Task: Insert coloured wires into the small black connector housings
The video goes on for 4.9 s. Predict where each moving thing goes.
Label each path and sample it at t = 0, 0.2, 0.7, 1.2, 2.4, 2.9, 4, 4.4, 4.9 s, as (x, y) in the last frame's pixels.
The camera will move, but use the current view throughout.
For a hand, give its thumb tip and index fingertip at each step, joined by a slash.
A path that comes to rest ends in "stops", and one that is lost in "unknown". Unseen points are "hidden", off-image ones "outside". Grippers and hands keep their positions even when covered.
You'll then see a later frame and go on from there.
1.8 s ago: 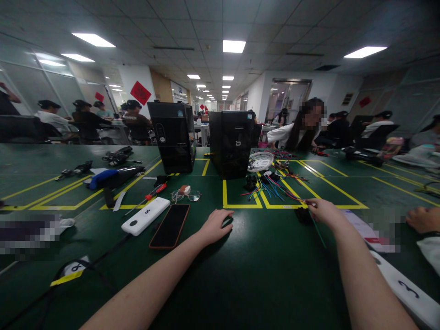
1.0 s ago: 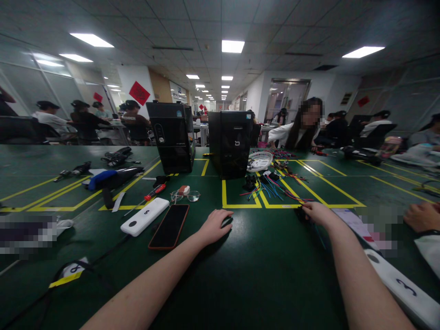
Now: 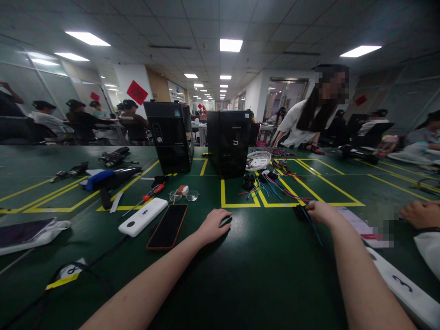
small black connector housing: (300, 213) (300, 212) (224, 218) (221, 222) (224, 221) (225, 219) (225, 221) (227, 219) (229, 220)
bunch of coloured wires: (314, 227) (316, 233) (258, 226) (255, 227) (255, 217) (256, 214) (258, 214) (256, 214) (234, 233)
left hand: (230, 225)/(234, 216) (230, 225)/(234, 216) (220, 208)/(224, 205) (215, 208)/(221, 204) (219, 209)/(222, 203) (220, 209)/(225, 213) (231, 228)/(232, 218) stops
right hand: (310, 214)/(303, 214) (304, 215)/(304, 217) (230, 229)/(225, 213) (226, 233)/(220, 219) (231, 227)/(225, 217) (234, 224)/(227, 215) (232, 222)/(229, 223) (236, 221)/(233, 221) (240, 218)/(235, 215)

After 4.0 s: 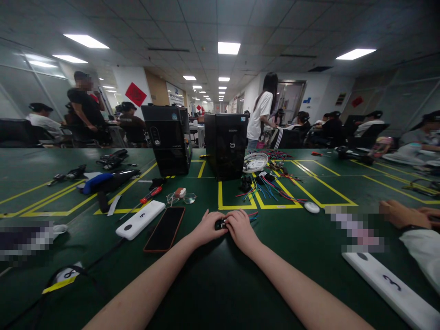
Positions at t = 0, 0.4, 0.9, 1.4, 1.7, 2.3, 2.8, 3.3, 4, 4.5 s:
small black connector housing: (220, 224) (222, 222) (224, 222) (224, 225) (224, 223) (221, 222) (222, 220) (222, 219) (240, 220) (293, 217)
bunch of coloured wires: (253, 216) (251, 216) (229, 235) (227, 237) (230, 236) (253, 224) (227, 238) (228, 239) (238, 224) hidden
left hand: (227, 230)/(228, 221) (225, 227)/(226, 218) (226, 229)/(227, 219) (227, 228)/(227, 220) (228, 228)/(227, 219) (227, 230)/(226, 220) (226, 226)/(226, 218) (225, 224)/(225, 212) (226, 228)/(229, 208) (226, 227)/(230, 214)
right hand: (228, 225)/(225, 226) (231, 224)/(228, 224) (235, 221)/(230, 218) (233, 221)/(231, 224) (235, 219)/(232, 220) (227, 219)/(226, 219) (229, 232)/(228, 230) (238, 240)/(231, 237) (243, 223)/(248, 221) unknown

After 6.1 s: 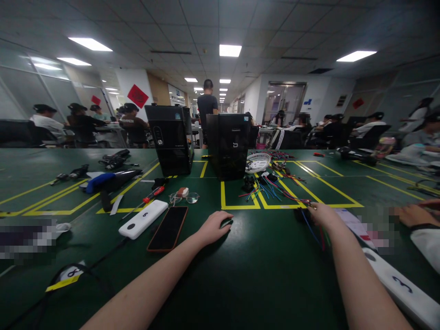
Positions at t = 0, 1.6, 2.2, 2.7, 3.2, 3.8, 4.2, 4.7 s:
small black connector housing: (302, 216) (302, 216) (302, 216) (302, 216) (302, 216) (302, 216) (297, 214) (268, 216)
right hand: (308, 206)/(306, 209) (304, 208)/(304, 209) (310, 210)/(305, 208) (308, 213)/(302, 212) (306, 212)/(302, 212) (305, 212)/(300, 212) (306, 214)/(301, 212) (276, 215)/(269, 215)

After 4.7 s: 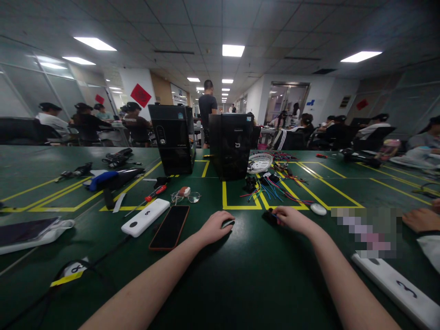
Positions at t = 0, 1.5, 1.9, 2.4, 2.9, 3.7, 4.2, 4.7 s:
small black connector housing: (270, 217) (232, 226) (231, 227) (230, 222) (229, 221) (231, 221) (230, 220) (227, 221)
bunch of coloured wires: hidden (278, 243) (277, 244) (268, 234) (267, 224) (237, 237) (235, 236) (235, 234)
left hand: (232, 226)/(236, 220) (232, 218)/(236, 222) (231, 218)/(236, 215) (231, 219)/(236, 215) (232, 226)/(234, 211) (232, 226)/(233, 207) (231, 225)/(231, 215) (232, 227)/(232, 217)
right hand: (278, 216)/(271, 216) (243, 232)/(233, 227) (242, 231)/(232, 228) (236, 223)/(232, 222) (236, 220)/(233, 220) (241, 218)/(238, 219) (237, 223)/(233, 218) (234, 214)/(233, 216)

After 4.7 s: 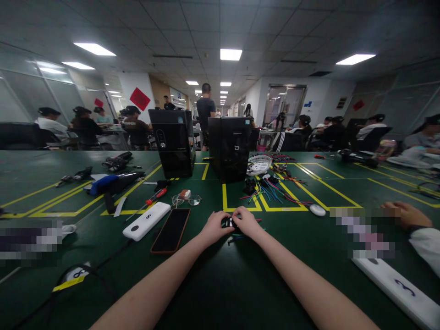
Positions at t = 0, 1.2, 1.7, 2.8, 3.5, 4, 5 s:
small black connector housing: (228, 223) (230, 222) (234, 222) (233, 220) (247, 221) (303, 220) (302, 220)
bunch of coloured wires: (236, 236) (239, 235) (239, 235) (232, 237) (243, 226) hidden hidden
left hand: (234, 229)/(233, 219) (235, 228)/(234, 219) (235, 228)/(234, 218) (230, 223)/(229, 207) (233, 226)/(235, 207) (233, 226)/(235, 208) (233, 226)/(236, 213)
right hand: (235, 216)/(235, 218) (236, 216)/(234, 217) (240, 207)/(238, 207) (239, 238)/(236, 237) (246, 223)/(251, 222) (298, 212)/(307, 214) (304, 215)/(299, 213)

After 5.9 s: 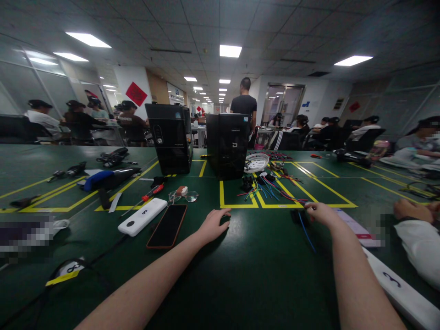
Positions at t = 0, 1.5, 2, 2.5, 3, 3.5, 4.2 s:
small black connector housing: (298, 216) (298, 216) (298, 216) (296, 213) (240, 211) (226, 218) (226, 218)
bunch of coloured wires: (307, 233) (308, 227) (309, 228) (313, 235) (269, 211) (258, 215) (259, 217)
right hand: (309, 211)/(303, 209) (306, 210)/(302, 208) (303, 212)/(300, 212) (297, 214)/(298, 218) (247, 216)/(241, 207) (233, 222)/(229, 218) (235, 216)/(232, 216)

